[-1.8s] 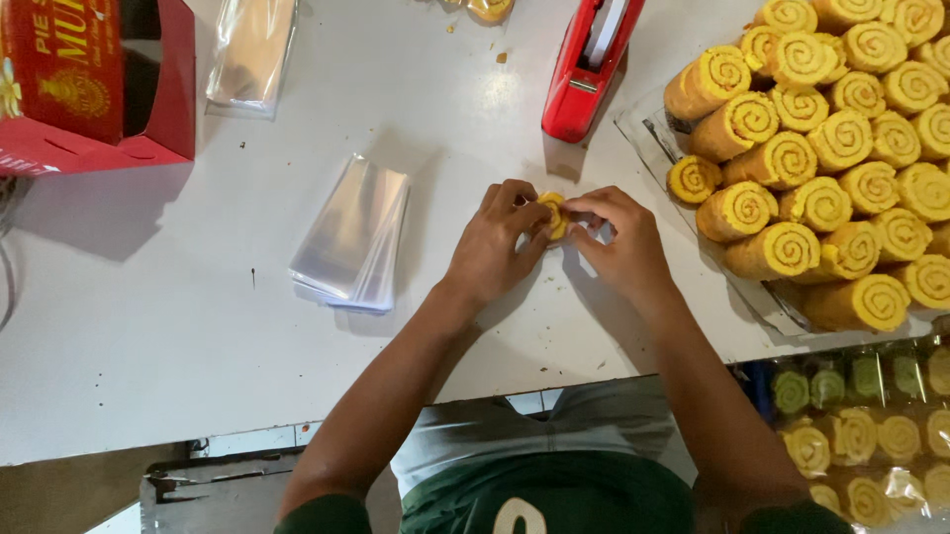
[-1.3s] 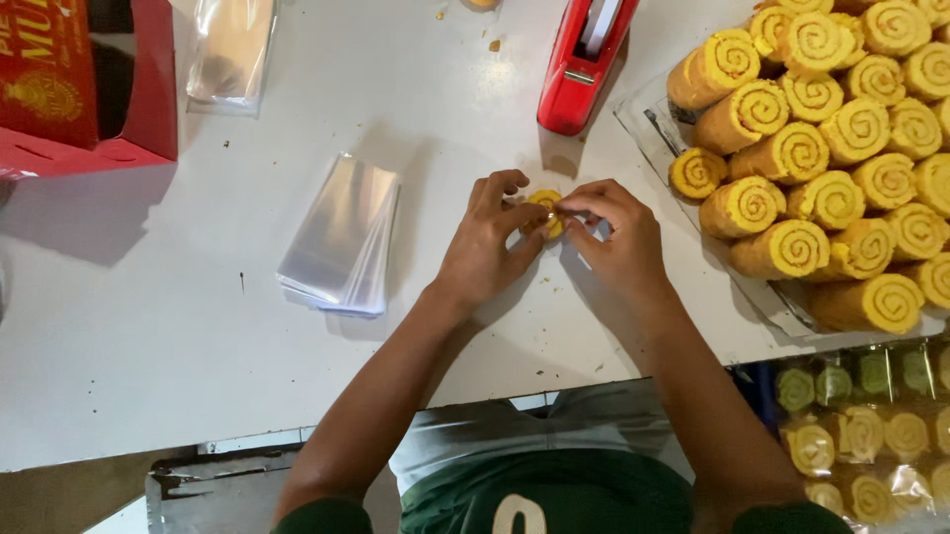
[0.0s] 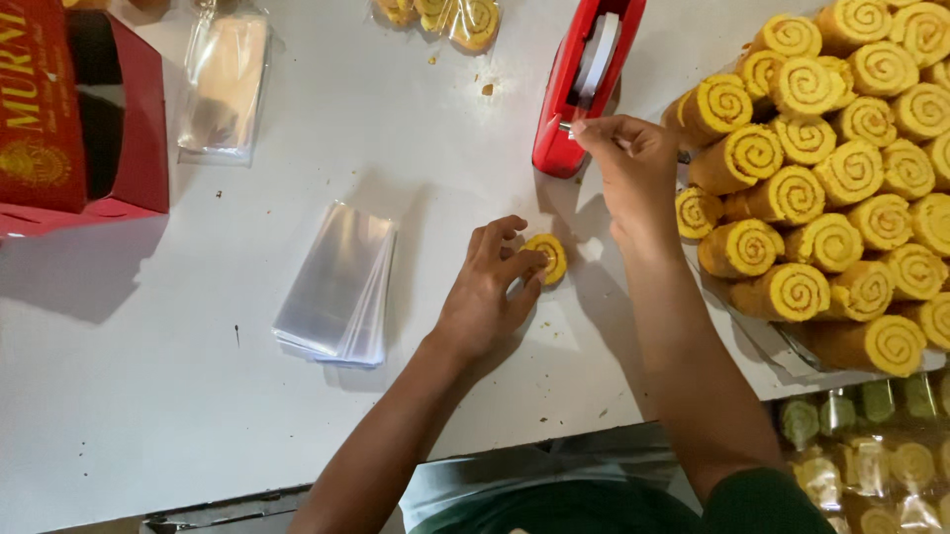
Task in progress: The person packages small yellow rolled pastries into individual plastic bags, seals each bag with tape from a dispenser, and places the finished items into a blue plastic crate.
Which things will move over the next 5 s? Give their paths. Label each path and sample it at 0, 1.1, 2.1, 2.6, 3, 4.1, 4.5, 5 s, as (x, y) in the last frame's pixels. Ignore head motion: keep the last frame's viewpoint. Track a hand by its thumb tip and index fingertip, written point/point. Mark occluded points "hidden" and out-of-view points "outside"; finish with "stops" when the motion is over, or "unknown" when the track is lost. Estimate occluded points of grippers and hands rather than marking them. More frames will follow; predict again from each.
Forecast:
yellow rolled pastry in clear wrapper: (543, 260) (541, 261) (543, 265) (541, 261) (540, 260) (542, 260) (607, 316) outside
left hand: (540, 278)/(541, 266) (538, 278)/(538, 265) (545, 279)/(545, 265) (544, 278)/(541, 262) (546, 277)/(542, 264) (543, 276)/(538, 248) (599, 318)/(587, 254) outside/(911, 518)
right hand: (570, 122)/(575, 131) (560, 144)/(566, 158) (564, 258)/(563, 241) (561, 257)/(570, 202) (557, 264)/(561, 207) (546, 301)/(573, 247) (600, 331)/(626, 282) outside/(883, 525)

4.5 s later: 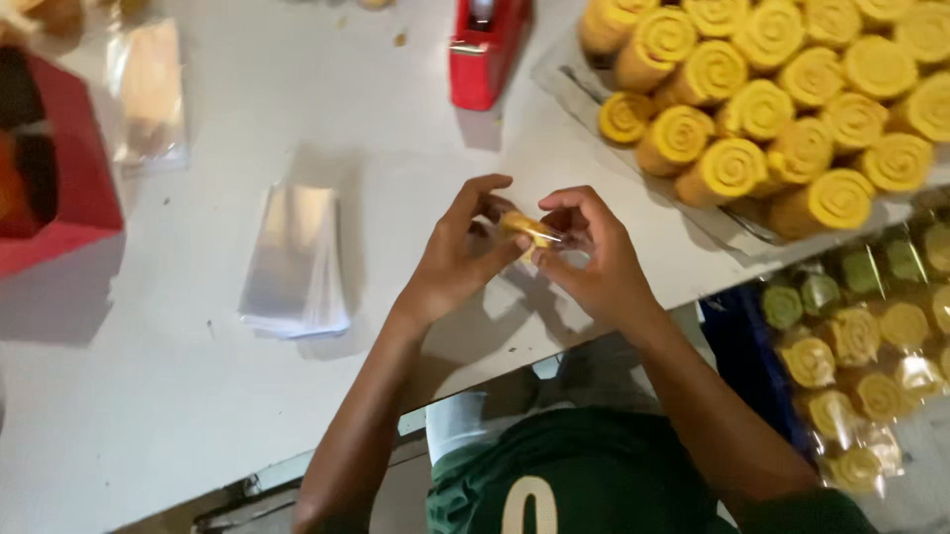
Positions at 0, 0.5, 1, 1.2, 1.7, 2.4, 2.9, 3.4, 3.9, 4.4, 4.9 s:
yellow rolled pastry in clear wrapper: (530, 233) (906, 405) (929, 448) outside hidden hidden hidden hidden hidden hidden hidden
yellow rolled pastry: (683, 133) (683, 133) (683, 133) (683, 133) (683, 133) (683, 133) (683, 133) (685, 136) (524, 193) (496, 207) (507, 201)
clear plastic wrapper: hidden hidden hidden hidden hidden (387, 220) (516, 178) (516, 209) (516, 209) (516, 209) (525, 204)
left hand: (529, 239)/(509, 181) (899, 407)/(889, 378) (896, 438)/(924, 430) (917, 439)/(941, 429) (600, 269)/(602, 250) (319, 265)/(313, 260) (466, 227)/(462, 169) (469, 220)/(469, 180) (466, 215)/(451, 177) (435, 194)/(433, 163) (491, 201)/(483, 173)
right hand: (537, 254)/(555, 201) (860, 405)/(871, 394) (869, 451)/(897, 446) (898, 456)/(945, 451) (620, 293)/(622, 260) (389, 213)/(389, 189) (551, 179)/(568, 119) (670, 172)/(690, 103) (521, 233)/(520, 168) (533, 226)/(560, 159) (536, 213)/(544, 183)

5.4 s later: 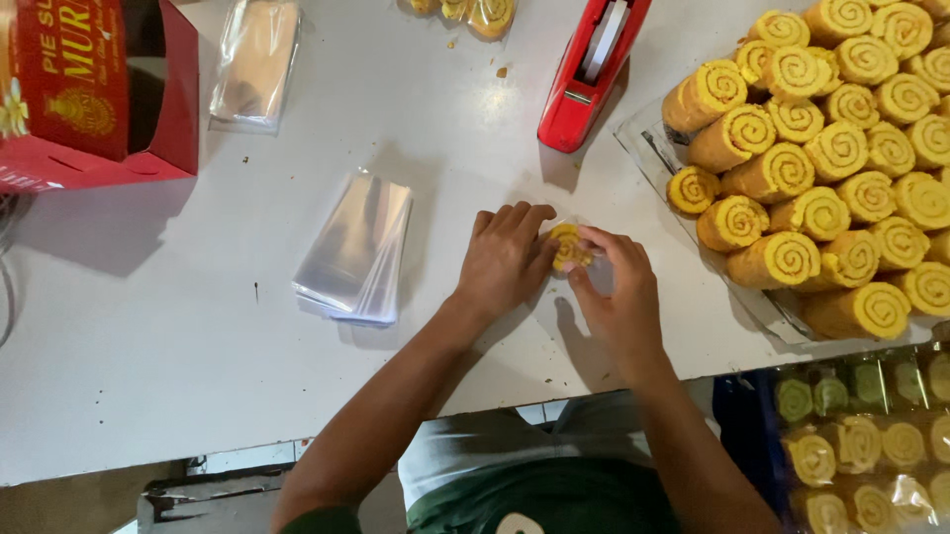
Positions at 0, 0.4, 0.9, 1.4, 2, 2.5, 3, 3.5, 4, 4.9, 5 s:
yellow rolled pastry: (568, 248) (568, 247) (544, 254) (560, 241) stops
clear plastic wrapper: (568, 248) (570, 244) (547, 247) (560, 237) stops
left hand: (554, 242)/(555, 217) (552, 240)/(554, 213) (532, 282)/(545, 238) (540, 263)/(547, 244) (533, 258)/(544, 249) (533, 255)/(545, 246) (537, 255)/(548, 249) (539, 256)/(543, 247) (537, 257)/(541, 248) (539, 262)/(548, 252) (542, 261)/(547, 254)
right hand: (572, 267)/(580, 230) (576, 256)/(582, 234) (559, 278)/(552, 261) (577, 248)/(585, 230) (573, 238)/(566, 215) (569, 236)/(567, 218) (567, 237)/(569, 217) (609, 75)/(598, 95) (580, 92)/(585, 101) (566, 117)/(569, 138) (566, 118)/(570, 138)

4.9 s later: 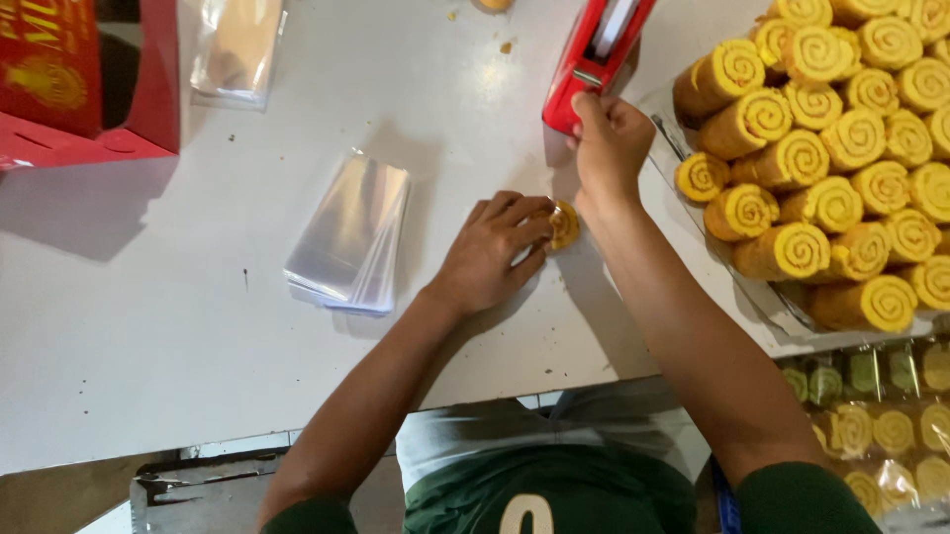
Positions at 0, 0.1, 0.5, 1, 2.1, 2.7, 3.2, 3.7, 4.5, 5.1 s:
yellow rolled pastry: (558, 224) (559, 228) (554, 234) (552, 229) (544, 229) (545, 229) (537, 236) (791, 433) outside outside
clear plastic wrapper: (560, 224) (561, 228) (556, 234) (553, 228) (544, 229) (545, 229) (537, 236) (791, 433) outside outside
left hand: (543, 251)/(553, 240) (546, 251)/(552, 243) (543, 247)/(549, 237) (541, 249)/(552, 240) (541, 249)/(552, 240) (540, 249)/(551, 239) (534, 242)/(530, 219) (735, 418)/(736, 383) outside (730, 359)/(741, 345)
right hand: (574, 97)/(577, 121) (574, 99)/(578, 120) (569, 136)/(577, 147) (577, 228)/(575, 196) (557, 229)/(576, 187) (571, 241)/(587, 179) (544, 260)/(570, 228) (724, 420)/(755, 391) outside (756, 410)/(774, 381)

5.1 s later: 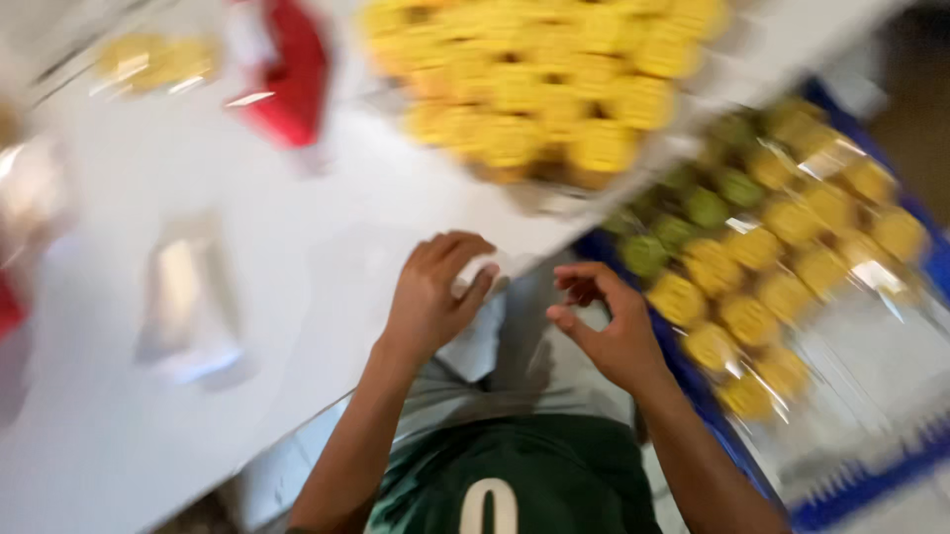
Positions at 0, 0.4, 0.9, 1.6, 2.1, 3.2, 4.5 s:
clear plastic wrapper: hidden hidden (224, 274) (246, 242) (318, 255) (355, 243) (355, 243)
left hand: (496, 272)/(496, 256) (169, 340)/(135, 331) (194, 335)/(187, 327) (213, 288)/(213, 290) (184, 323)/(168, 305) (259, 254)/(246, 237) (294, 252)/(283, 235)
right hand: (555, 304)/(567, 270) (243, 332)/(241, 296) (199, 253)/(195, 245) (256, 223)/(249, 217) (303, 212)/(296, 207) (286, 70)/(319, 94) (300, 161)/(300, 162)

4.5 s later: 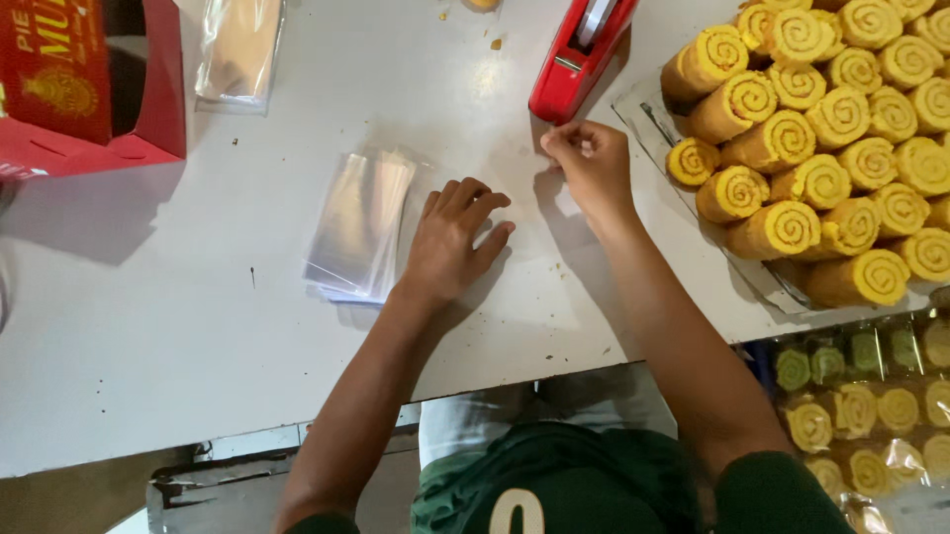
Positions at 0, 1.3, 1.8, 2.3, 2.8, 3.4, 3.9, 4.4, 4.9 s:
yellow rolled pastry: (739, 191) (791, 230) (676, 223) (552, 226) (554, 221) (551, 217) stops
clear plastic wrapper: (520, 230) (520, 230) (520, 230) (520, 230) (549, 232) (547, 224) (548, 232) (546, 222) (548, 223)
left hand: (510, 228)/(507, 206) (786, 233)/(778, 215) (676, 217)/(657, 188) (511, 216)/(500, 193) (517, 233)/(513, 216) (544, 227)/(538, 176) (549, 244)/(554, 222) (529, 249)/(535, 236) (522, 239)/(538, 228)
right hand: (551, 140)/(548, 141) (787, 235)/(864, 174) (678, 244)/(737, 147) (567, 225)/(569, 165) (602, 234)/(615, 176) (582, 221)/(612, 156) (555, 252)/(583, 177) (566, 229)/(574, 155) (559, 229)/(573, 165)

